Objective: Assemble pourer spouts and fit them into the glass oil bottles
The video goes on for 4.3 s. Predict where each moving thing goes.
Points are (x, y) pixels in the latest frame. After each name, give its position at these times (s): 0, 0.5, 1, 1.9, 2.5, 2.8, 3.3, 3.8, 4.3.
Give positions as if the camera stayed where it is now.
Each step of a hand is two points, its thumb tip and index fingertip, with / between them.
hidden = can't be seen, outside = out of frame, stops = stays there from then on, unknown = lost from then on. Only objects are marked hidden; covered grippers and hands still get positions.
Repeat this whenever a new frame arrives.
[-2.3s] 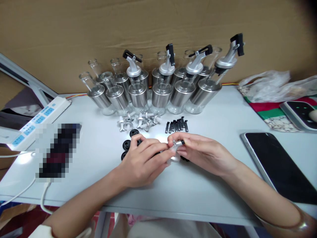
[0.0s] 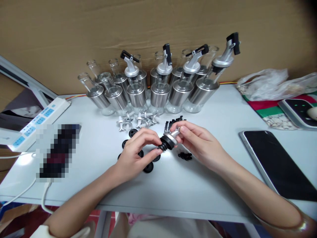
silver pourer spout body: (172, 137) (171, 139) (170, 142) (164, 138) (163, 137) (162, 140) (161, 148) (161, 150) (161, 141)
black ribbed stopper: (166, 143) (164, 146) (165, 149) (163, 145) (163, 143) (162, 146) (162, 155) (161, 157) (164, 148)
left hand: (160, 149)/(159, 146) (161, 153)/(169, 133) (163, 156)/(168, 141) (160, 151)/(164, 139) (160, 148)/(159, 140) (158, 150)/(155, 153) (158, 159)/(154, 158) (159, 162)/(150, 160) (159, 152)/(157, 151)
right hand: (178, 126)/(171, 132) (176, 130)/(170, 136) (175, 133)/(169, 139) (171, 137)/(167, 134) (167, 148)/(165, 138) (166, 150)/(161, 142) (170, 163)/(161, 153) (168, 164)/(162, 157) (168, 156)/(167, 147)

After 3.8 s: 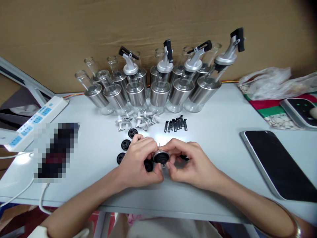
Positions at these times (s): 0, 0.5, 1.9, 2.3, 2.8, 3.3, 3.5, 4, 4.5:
silver pourer spout body: (160, 151) (161, 141) (160, 137) (159, 138) (159, 139) (159, 141) (159, 142) (157, 139) (157, 139)
black ribbed stopper: (161, 158) (164, 149) (160, 142) (160, 144) (160, 145) (160, 149) (161, 149) (158, 144) (158, 144)
left hand: (158, 163)/(150, 161) (159, 153)/(156, 152) (160, 147)/(160, 136) (163, 149)/(160, 138) (164, 151)/(160, 139) (165, 155)/(162, 141) (166, 157)/(163, 143) (163, 147)/(160, 141) (161, 146)/(161, 141)
right hand: (168, 165)/(162, 158) (168, 157)/(167, 147) (166, 150)/(170, 153) (164, 154)/(168, 157) (164, 155)/(169, 160) (165, 158)/(169, 163) (166, 159)/(171, 165) (164, 154)/(170, 160) (165, 149)/(167, 155)

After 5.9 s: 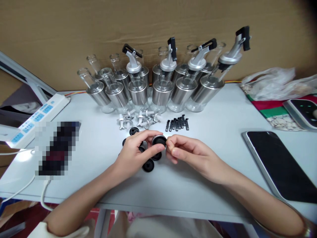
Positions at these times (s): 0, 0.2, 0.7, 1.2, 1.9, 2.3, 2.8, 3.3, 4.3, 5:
black ribbed stopper: (159, 141) (159, 141) (160, 141) (155, 148) (153, 150) (153, 150) (153, 150) (152, 151) (153, 148) (150, 148)
left hand: (163, 144)/(162, 137) (161, 143)/(162, 136) (163, 148)/(165, 136) (160, 148)/(166, 144) (160, 147)/(164, 148) (160, 147)/(164, 148) (161, 147)/(165, 148) (159, 146)/(164, 149) (161, 146)/(165, 146) (156, 144)/(162, 147)
right hand: (169, 149)/(174, 156) (171, 147)/(173, 154) (175, 140)/(179, 152) (171, 144)/(174, 152) (165, 148)/(165, 153) (166, 148)/(166, 154) (165, 148)/(165, 154) (166, 149)/(166, 154) (167, 147)/(165, 151) (171, 145)/(172, 149)

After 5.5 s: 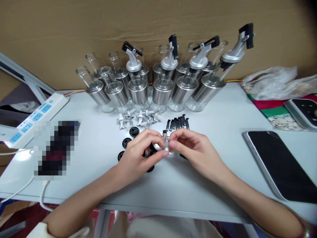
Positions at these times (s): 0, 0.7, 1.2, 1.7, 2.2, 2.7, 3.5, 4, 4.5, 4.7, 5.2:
silver pourer spout body: (166, 142) (169, 145) (172, 146) (175, 151) (177, 154) (177, 155) (169, 146) (169, 148) stops
black ribbed stopper: (155, 148) (162, 154) (166, 156) (170, 161) (172, 163) (172, 165) (161, 155) (160, 158) stops
black spout lever: hidden (188, 124) (183, 135) (182, 144) (178, 141) (178, 142) (170, 134) (170, 137) stops
left hand: (165, 151)/(165, 149) (168, 157)/(173, 152) (171, 162)/(176, 150) (174, 169)/(179, 158) (174, 170)/(180, 161) (172, 168)/(180, 161) (167, 160)/(171, 150) (166, 160)/(170, 155) stops
right hand: (167, 140)/(170, 144) (189, 120)/(187, 118) (181, 126)/(182, 127) (175, 138)/(177, 138) (176, 140)/(172, 139) (176, 143)/(180, 141) (175, 141)/(176, 136) (172, 148)/(173, 137) (173, 146)/(175, 135) (173, 149)/(176, 137) (175, 143)/(174, 136)

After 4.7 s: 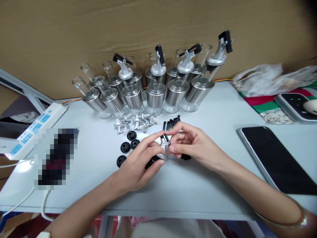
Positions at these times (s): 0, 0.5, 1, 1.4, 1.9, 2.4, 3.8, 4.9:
silver pourer spout body: (165, 149) (163, 151) (163, 150) (165, 149) (176, 133) (198, 142) hidden (174, 117)
black ribbed stopper: (156, 159) (154, 159) (154, 159) (159, 159) (174, 142) hidden hidden hidden
black spout lever: (165, 138) (164, 139) (165, 139) (168, 139) (181, 120) (197, 130) hidden hidden
glass oil bottle with steel sleeve: (112, 100) (112, 100) (112, 100) (112, 100) (112, 100) (112, 100) (149, 136) (164, 137)
left hand: (161, 160)/(166, 155) (160, 162)/(165, 156) (160, 160)/(164, 156) (163, 162)/(167, 157) (159, 155)/(161, 146) (153, 150)/(158, 145) (149, 108)/(119, 86) (174, 134)/(166, 114)
right hand: (167, 151)/(170, 138) (168, 144)/(168, 138) (166, 147)/(163, 142) (166, 149)/(164, 153) (180, 127)/(171, 134) (195, 125)/(206, 146) unknown

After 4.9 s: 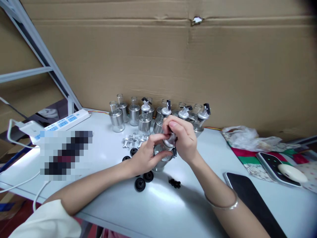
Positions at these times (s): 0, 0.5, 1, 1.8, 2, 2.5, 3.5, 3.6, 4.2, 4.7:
silver pourer spout body: (171, 140) (169, 144) (160, 131) (127, 102) (128, 103) stops
black spout lever: hidden hidden (164, 122) (126, 95) (127, 97) stops
glass oil bottle with steel sleeve: (162, 155) (162, 158) (160, 151) (130, 119) stops
silver pourer spout body: (155, 143) (155, 143) (155, 143) (155, 143) (155, 143) (155, 143) (155, 143) (155, 143) (157, 143) (163, 143)
left hand: (170, 153)/(167, 138) (169, 156)/(166, 147) (161, 143)/(154, 135) (131, 109)/(123, 103) (131, 110)/(124, 105) (131, 112)/(124, 106) (129, 135)/(133, 133) (130, 137)/(134, 135) (132, 140)/(138, 142) (140, 146)/(143, 149)
right hand: (169, 122)/(169, 137) (165, 127)/(171, 141) (194, 113)/(181, 121) (194, 114)/(195, 121) (186, 116)/(188, 124) (179, 146)/(177, 153) (171, 146)/(167, 149) (171, 146)/(168, 149) (160, 144)/(162, 146) (166, 144)/(169, 147)

